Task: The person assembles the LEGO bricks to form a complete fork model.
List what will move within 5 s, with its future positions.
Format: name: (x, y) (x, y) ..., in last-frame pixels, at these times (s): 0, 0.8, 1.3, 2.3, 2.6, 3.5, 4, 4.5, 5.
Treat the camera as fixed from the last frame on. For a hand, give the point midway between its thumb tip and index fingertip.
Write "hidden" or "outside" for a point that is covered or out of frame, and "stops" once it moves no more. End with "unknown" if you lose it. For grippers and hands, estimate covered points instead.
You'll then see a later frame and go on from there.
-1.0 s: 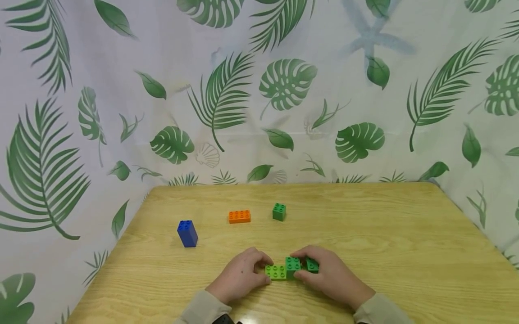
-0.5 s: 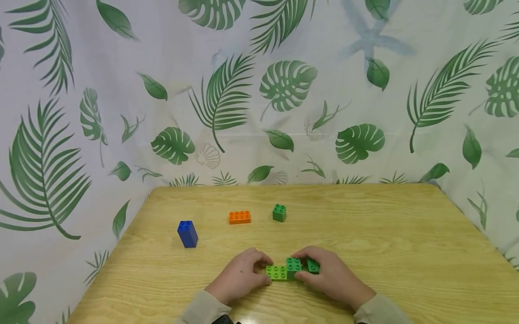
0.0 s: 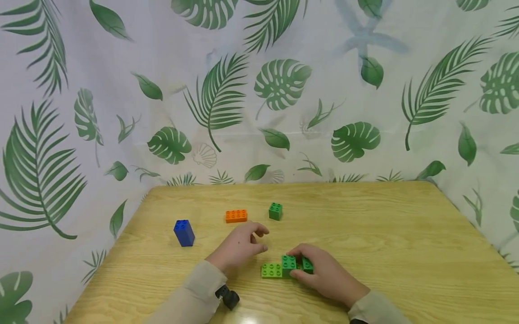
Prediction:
green square brick: (276, 211) (276, 211) (276, 212) (278, 223) (279, 229) (267, 250) (268, 262) (268, 266) (268, 266)
left hand: (276, 232) (284, 207) (285, 204) (286, 217) (287, 223) (277, 242) (278, 254) (278, 258) (278, 259)

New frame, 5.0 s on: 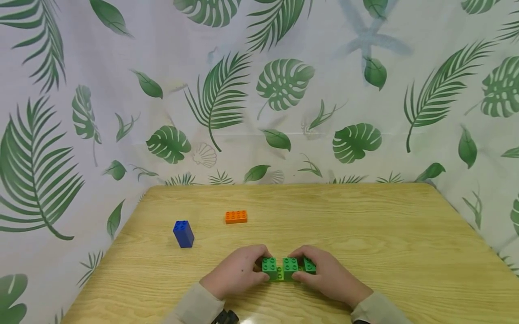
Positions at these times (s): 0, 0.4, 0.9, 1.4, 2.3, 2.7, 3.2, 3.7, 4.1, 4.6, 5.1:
left hand: (279, 261) (278, 260) (278, 261) (278, 262) (280, 258) (281, 257) (275, 248) (259, 225) (251, 214) (248, 209) (244, 209)

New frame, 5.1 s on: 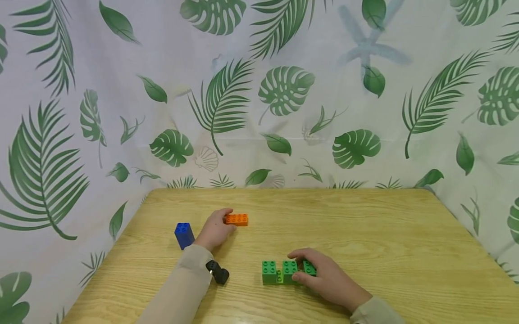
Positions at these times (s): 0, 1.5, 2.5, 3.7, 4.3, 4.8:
green square brick: (269, 271) (270, 266) (273, 258) (265, 264) stops
lime plate with two green bricks: (289, 273) (291, 269) (295, 262) (286, 266) stops
orange rectangular brick: (236, 220) (259, 241) (285, 278) (285, 281) stops
left hand: (244, 212) (263, 234) (286, 265) (284, 256) stops

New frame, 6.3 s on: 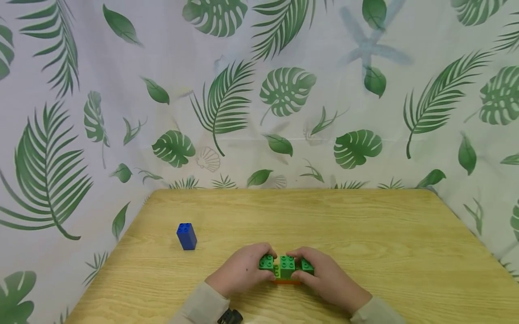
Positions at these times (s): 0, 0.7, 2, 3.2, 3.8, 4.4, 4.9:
tall blue brick: (187, 237) (187, 237) hidden (187, 235) (187, 235) (192, 238) (206, 242)
left hand: (284, 259) (284, 259) (230, 223) (201, 223) (202, 225) (206, 228) (219, 233)

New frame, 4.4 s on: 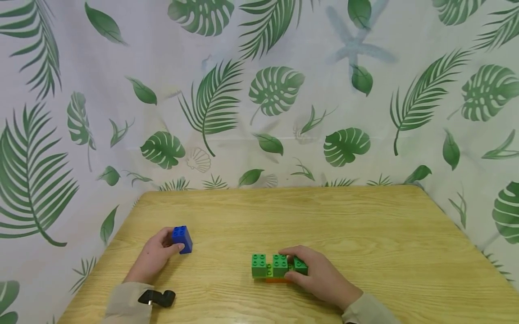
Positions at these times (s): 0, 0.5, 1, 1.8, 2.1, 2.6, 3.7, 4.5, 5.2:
green square brick: (259, 265) (261, 259) (262, 253) (262, 247) (263, 244) (263, 243) (261, 248) (260, 251) (260, 253)
lime plate with two green bricks: (280, 266) (282, 262) (284, 257) (285, 251) (287, 248) (287, 248) (285, 252) stops
orange rectangular brick: (278, 281) (281, 278) (282, 273) (282, 268) (283, 264) (284, 264) (284, 269) stops
tall blue brick: (182, 239) (197, 244) (212, 249) (251, 263) (266, 272) (283, 278) stops
left hand: (197, 230) (211, 234) (225, 240) (262, 254) (278, 257) (292, 259) (279, 245) (276, 249) (276, 250)
right hand: (287, 254) (289, 249) (290, 244) (291, 240) (293, 237) (295, 236) (294, 241) stops

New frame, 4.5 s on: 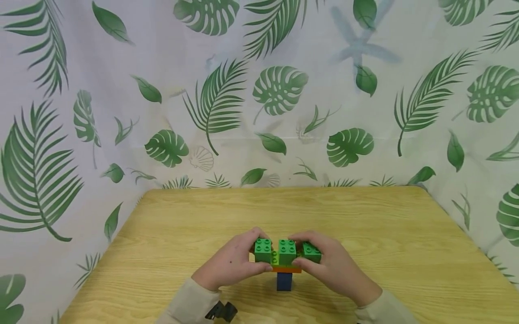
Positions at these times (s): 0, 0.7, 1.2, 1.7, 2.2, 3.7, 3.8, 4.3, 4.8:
green square brick: (263, 250) (262, 251) (262, 251) (262, 252) (259, 252) (261, 250) (261, 247) (261, 233) (264, 231)
lime plate with two green bricks: (287, 253) (287, 254) (286, 253) (286, 255) (283, 254) (284, 252) (284, 250) (284, 237) (283, 234)
orange rectangular brick: (285, 270) (286, 270) (285, 269) (285, 271) (284, 271) (284, 268) (285, 266) (284, 253) (284, 248)
left hand: (279, 249) (278, 249) (278, 249) (278, 250) (276, 250) (278, 243) (279, 239) (274, 226) (273, 225)
right hand: (294, 242) (294, 243) (294, 243) (294, 243) (292, 244) (299, 236) (302, 232) (306, 223) (306, 221)

